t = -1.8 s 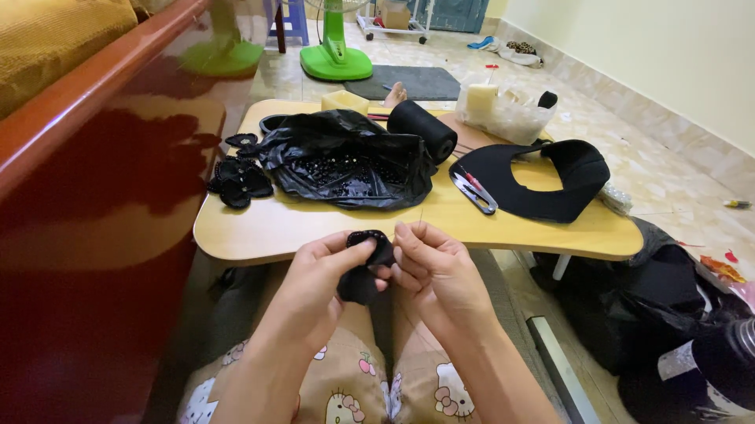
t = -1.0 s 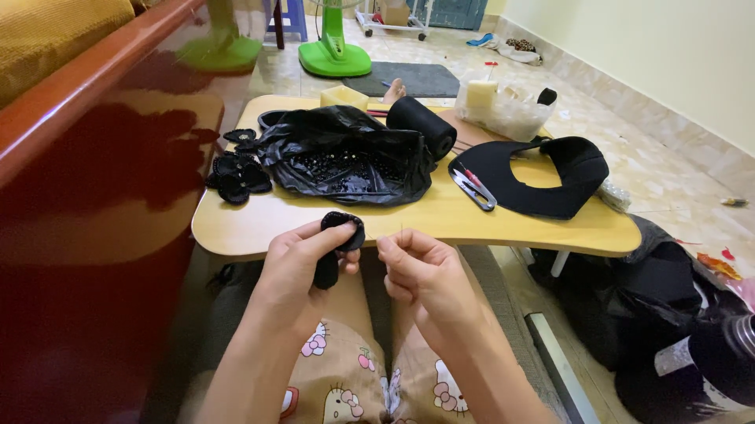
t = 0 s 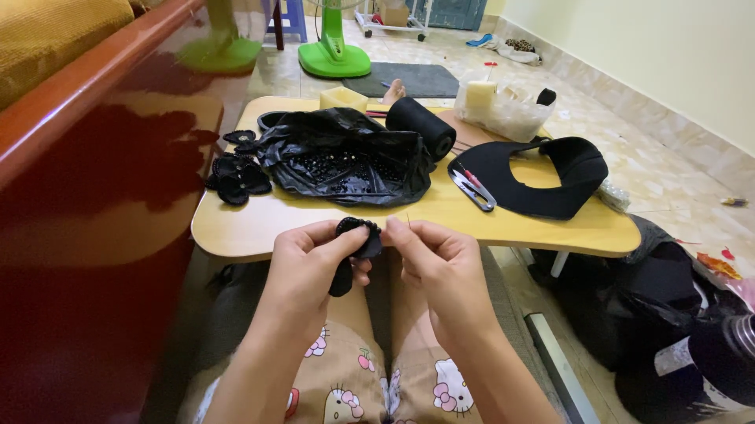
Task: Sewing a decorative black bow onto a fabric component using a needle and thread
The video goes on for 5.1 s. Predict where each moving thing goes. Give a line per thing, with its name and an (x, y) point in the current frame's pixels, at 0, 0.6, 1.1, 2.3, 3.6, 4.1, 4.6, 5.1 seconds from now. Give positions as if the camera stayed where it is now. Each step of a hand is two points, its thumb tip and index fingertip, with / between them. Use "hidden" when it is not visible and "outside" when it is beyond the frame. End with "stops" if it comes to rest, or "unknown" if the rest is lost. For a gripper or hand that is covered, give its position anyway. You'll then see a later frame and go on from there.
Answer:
black fabric bow: (353, 251) (359, 261) (357, 262) (358, 261) (355, 261) (275, 261) (268, 255) (318, 280)
sewing needle with thread: (408, 220) (390, 238) (384, 242) (383, 243) (376, 239) (371, 242) (366, 246) (361, 250)
left hand: (364, 233)/(366, 238) (373, 243)/(377, 240) (373, 247)/(378, 243) (374, 246)/(379, 250) (364, 248)/(373, 254) (277, 266)/(273, 265) (275, 256)/(275, 260) (340, 271)/(336, 279)
right hand: (388, 222)/(375, 233) (392, 232)/(389, 230) (387, 238)/(387, 237) (388, 239)/(387, 238) (382, 252)/(373, 233) (518, 195)/(516, 193) (576, 191)/(576, 192) (373, 241)/(367, 243)

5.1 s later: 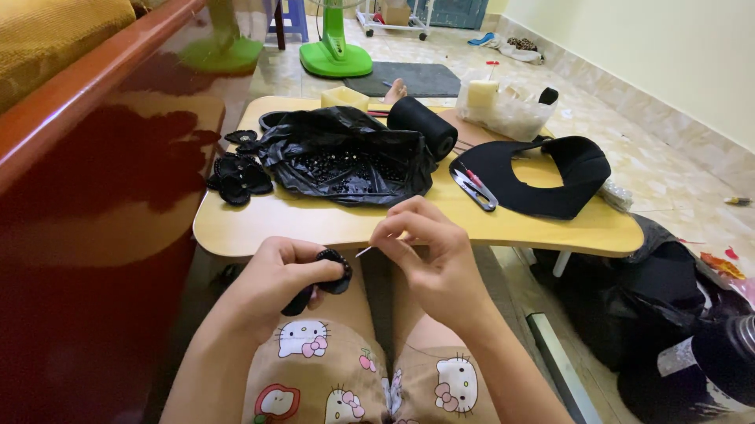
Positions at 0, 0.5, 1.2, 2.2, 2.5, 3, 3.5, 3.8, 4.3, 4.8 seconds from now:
black fabric bow: (321, 280) (322, 290) (322, 292) (324, 297) (322, 291) (322, 277) (329, 284) (329, 280) (320, 271) (302, 249)
sewing needle with thread: (363, 251) (357, 267) (360, 270) (357, 283) (355, 277) (345, 273) (353, 282) (351, 278) (341, 273) hidden
left hand: (343, 271)/(339, 279) (339, 284)/(332, 295) (343, 287)/(335, 298) (344, 292)/(336, 304) (342, 287)/(337, 294) (336, 268)/(344, 271) (348, 279)/(346, 286) (350, 276)/(348, 280) (337, 258)/(346, 261) (307, 231)/(314, 230)
right hand: (375, 241)/(370, 244) (370, 251)/(364, 259) (371, 255)/(367, 261) (362, 273)/(363, 280) (362, 270)/(360, 275) (363, 274)/(351, 256) (360, 262)/(356, 242) (360, 261)/(361, 239) (343, 310)/(339, 266) (407, 227)/(405, 223)

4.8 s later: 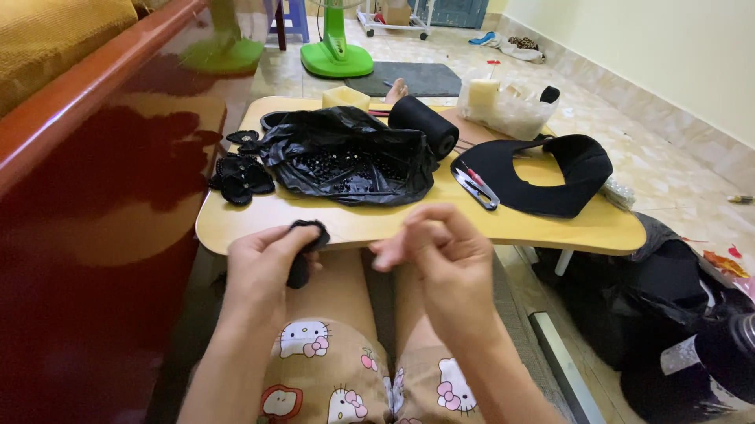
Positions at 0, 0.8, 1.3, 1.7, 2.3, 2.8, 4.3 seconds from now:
black fabric bow: (304, 249) (276, 226) (360, 255) (379, 270) (374, 275) (382, 279) (392, 298)
left hand: (309, 230)/(316, 229) (279, 217)/(272, 215) (372, 230)/(368, 228) (394, 249)/(388, 228) (382, 241)/(376, 250) (383, 246)/(375, 250) (392, 269)/(395, 269)
right hand: (409, 226)/(407, 222) (519, 348)/(509, 349) (377, 235)/(371, 245) (397, 236)/(393, 245) (401, 251)/(416, 296) (397, 246)/(400, 270) (418, 240)/(430, 292)

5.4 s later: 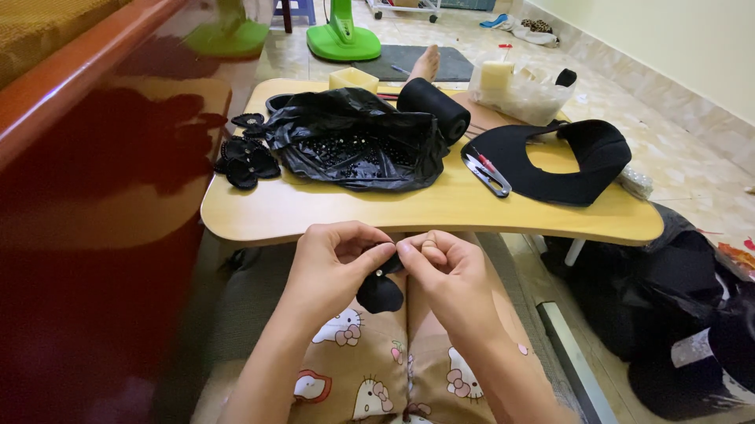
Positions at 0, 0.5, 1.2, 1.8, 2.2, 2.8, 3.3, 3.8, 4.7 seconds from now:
black fabric bow: (380, 278) (386, 277) (394, 273) (393, 275) (390, 278) (389, 274) (400, 273) stops
right hand: (404, 252)/(442, 276) (401, 244)/(427, 273) (405, 244)/(444, 280) (409, 248)/(445, 285) (404, 251)/(445, 288) (406, 247)/(402, 252) (411, 245)/(408, 249) stops

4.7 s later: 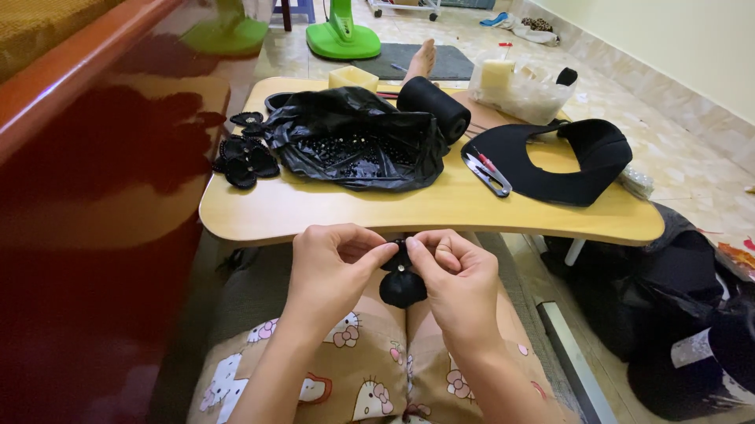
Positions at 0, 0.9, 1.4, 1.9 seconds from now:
right hand: (414, 244)/(411, 248) (413, 244)/(455, 281) (413, 244)/(456, 281) (414, 244)/(411, 248)

